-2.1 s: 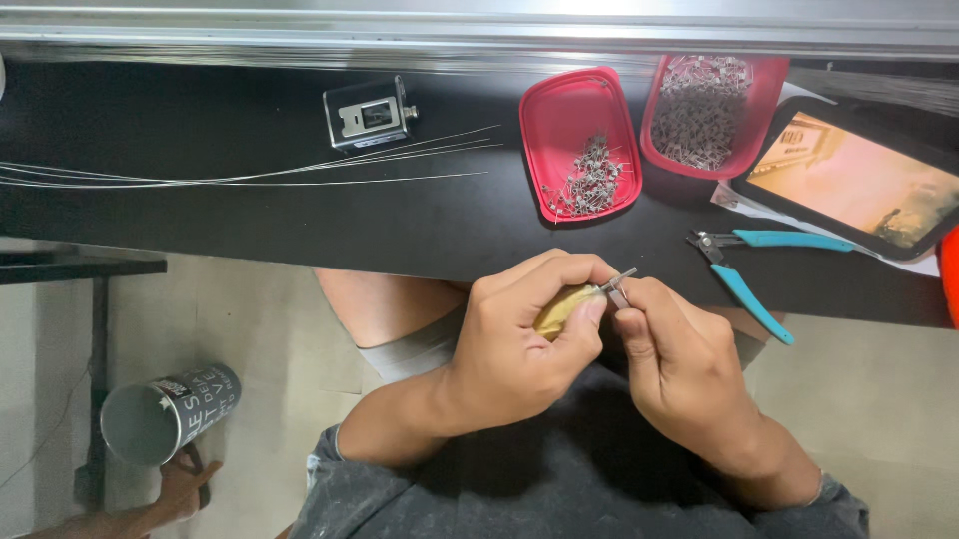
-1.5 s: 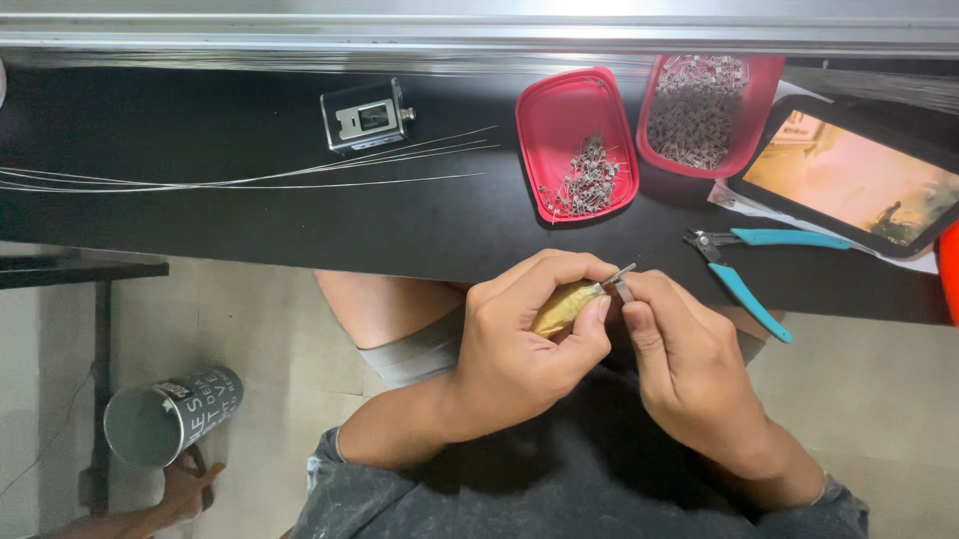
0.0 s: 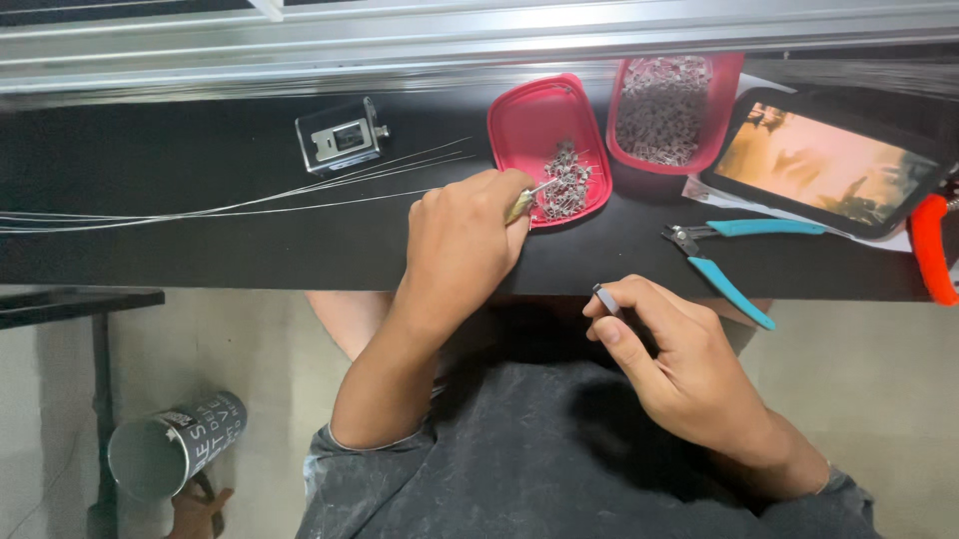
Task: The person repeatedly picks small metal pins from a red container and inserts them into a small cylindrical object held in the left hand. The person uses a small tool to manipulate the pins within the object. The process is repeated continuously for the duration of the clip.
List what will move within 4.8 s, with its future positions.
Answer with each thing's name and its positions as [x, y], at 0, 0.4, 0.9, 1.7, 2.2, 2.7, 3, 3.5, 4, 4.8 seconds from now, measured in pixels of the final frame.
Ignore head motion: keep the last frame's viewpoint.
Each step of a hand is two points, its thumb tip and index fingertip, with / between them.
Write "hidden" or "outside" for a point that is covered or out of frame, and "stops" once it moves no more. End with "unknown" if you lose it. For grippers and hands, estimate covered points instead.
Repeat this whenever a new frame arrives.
wooden-handled metal rod tool: [520, 205] [521, 252] [553, 302] [549, 312] [543, 299] [584, 286] [546, 299] [554, 304] [556, 307] [545, 251]
flat-nose pliers: [611, 305] [646, 270] [680, 264] [665, 271] [659, 280] [606, 290] [618, 292] [598, 294] [607, 294] [652, 279]
small metal wire pin: hidden [582, 242] [614, 270] [599, 285] [589, 274] [598, 277] [586, 274] [586, 277] [596, 285] [587, 239]
left hand: [524, 207]/[522, 199] [565, 239]/[564, 239] [603, 286]/[601, 269] [576, 302]/[594, 280] [566, 294]/[578, 271] [566, 294]/[584, 275] [561, 291]/[569, 266] [569, 294]/[576, 273] [578, 304]/[587, 280] [574, 251]/[584, 231]
right hand: [605, 319]/[594, 320] [594, 273]/[601, 257] [627, 270]/[628, 260] [608, 281]/[612, 263] [619, 312]/[623, 248] [616, 303]/[594, 290] [621, 307]/[597, 290] [608, 309]/[594, 294] [619, 305]/[603, 311] [659, 289]/[628, 300]

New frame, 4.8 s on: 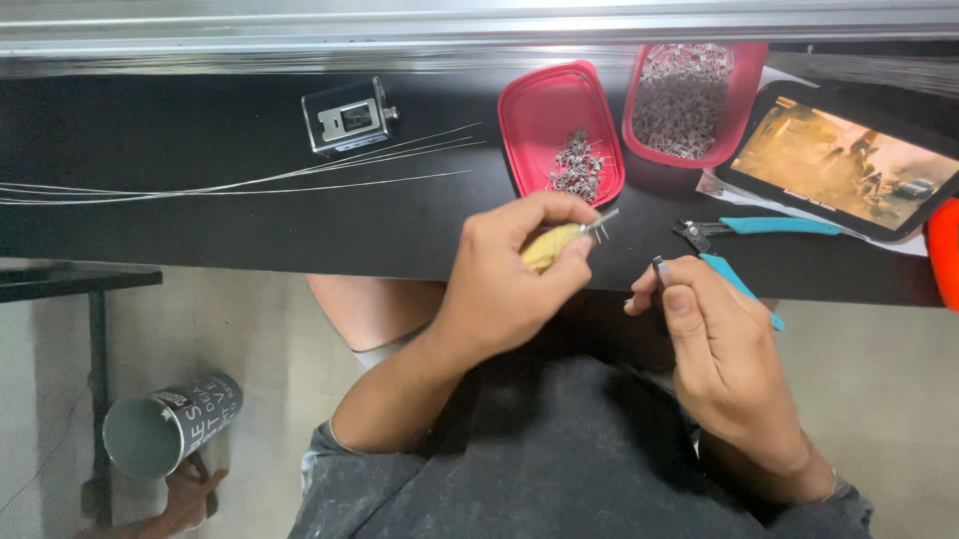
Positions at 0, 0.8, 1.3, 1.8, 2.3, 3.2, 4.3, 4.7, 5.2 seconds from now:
wooden-handled metal rod tool: [554, 243] [586, 132] [558, 256] [571, 302] [562, 288] [614, 268] [561, 294] [559, 293] [583, 185]
flat-nose pliers: [664, 275] [655, 287] [696, 259] [712, 266] [681, 261] [628, 284] [612, 283] [616, 284] [632, 280]
small metal wire pin: hidden hidden [633, 241] [646, 275] [620, 267] [621, 265] [602, 273] [603, 272] [637, 169]
left hand: [585, 244]/[596, 224] [596, 135]/[591, 137] [617, 243]/[617, 242] [606, 296]/[636, 269] [591, 286]/[609, 258] [591, 279]/[614, 260] [585, 291]/[596, 269] [582, 298]/[596, 271] [604, 192]/[633, 159]
right hand: [671, 286]/[638, 296] [657, 297]/[632, 306] [638, 254]/[644, 246] [654, 271]/[657, 264] [637, 292]/[651, 231] [639, 299]/[608, 293] [624, 299]/[607, 295] [627, 296]/[606, 304] [645, 294]/[614, 303]

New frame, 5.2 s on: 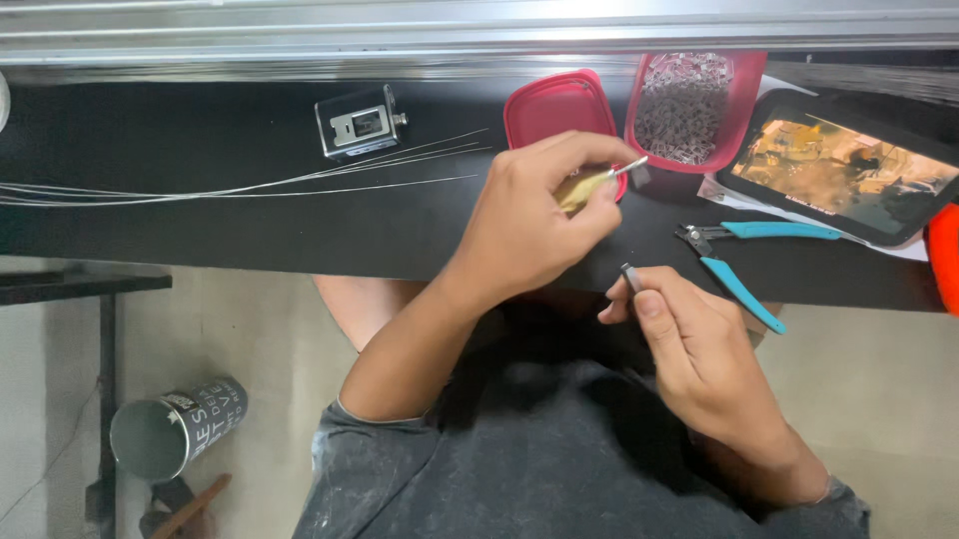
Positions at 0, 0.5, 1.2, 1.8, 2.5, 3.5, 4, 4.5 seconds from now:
wooden-handled metal rod tool: [586, 189] [583, 154] [525, 153] [497, 166] [537, 239] [554, 291] [549, 289] [545, 293]
flat-nose pliers: [634, 281] [626, 294] [618, 294] [612, 281] [652, 237] [675, 253] [659, 263] [646, 278]
small metal wire pin: hidden hidden hidden hidden [595, 216] [617, 267] [601, 261] [598, 266]
left hand: [607, 195]/[634, 164] [577, 172]/[567, 161] [552, 144]/[547, 148] [529, 152]/[529, 155] [579, 214]/[577, 211] [582, 291]/[606, 270] [584, 278]/[601, 254] [575, 284]/[589, 263]
right hand: [646, 294]/[616, 305] [630, 306]/[610, 311] [610, 309]/[601, 308] [584, 296]/[590, 296] [595, 243]/[605, 217] [631, 260]/[624, 257] [608, 272]/[611, 262] [612, 309]/[616, 247]

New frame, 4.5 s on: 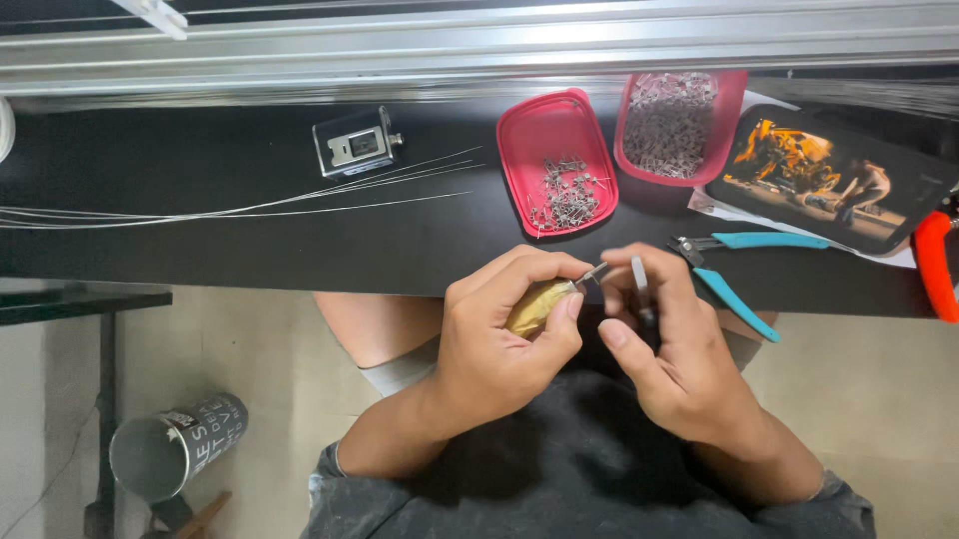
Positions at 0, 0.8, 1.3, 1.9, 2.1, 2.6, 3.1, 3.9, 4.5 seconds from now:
wooden-handled metal rod tool: [542, 304] [546, 307] [548, 308] [555, 311] [550, 309] [553, 319] [554, 314] [550, 305] [536, 157]
flat-nose pliers: [641, 287] [604, 295] [610, 291] [605, 295] [606, 295] [602, 303] [606, 298] [615, 295] [645, 307]
left hand: [572, 295]/[584, 274] [574, 299]/[589, 277] [579, 301]/[590, 279] [573, 299]/[582, 278] [567, 300]/[577, 276] [573, 305]/[580, 278] [578, 306]/[589, 283] [576, 305]/[589, 281] [538, 176]/[552, 147]
right hand: [610, 318]/[612, 257] [615, 314]/[592, 283] [620, 310]/[600, 287] [614, 312]/[594, 292] [618, 313]/[596, 299] [614, 321]/[596, 305] [616, 314]/[601, 306] [630, 308]/[607, 309] [652, 320]/[621, 329]

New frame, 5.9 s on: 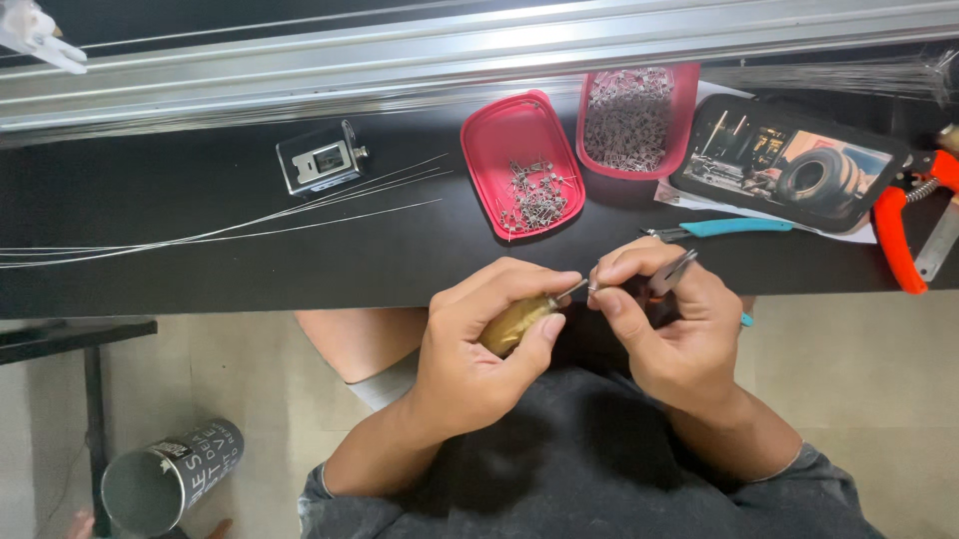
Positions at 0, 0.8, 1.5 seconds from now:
flat-nose pliers: [668, 277] [591, 291] [590, 293]
small metal wire pin: [593, 286] [561, 280] [557, 279]
left hand: [558, 319]/[572, 283] [541, 298]/[550, 277] [535, 297]/[545, 274]
right hand: [604, 288]/[608, 281] [594, 313]/[577, 278] [593, 311]/[569, 295]

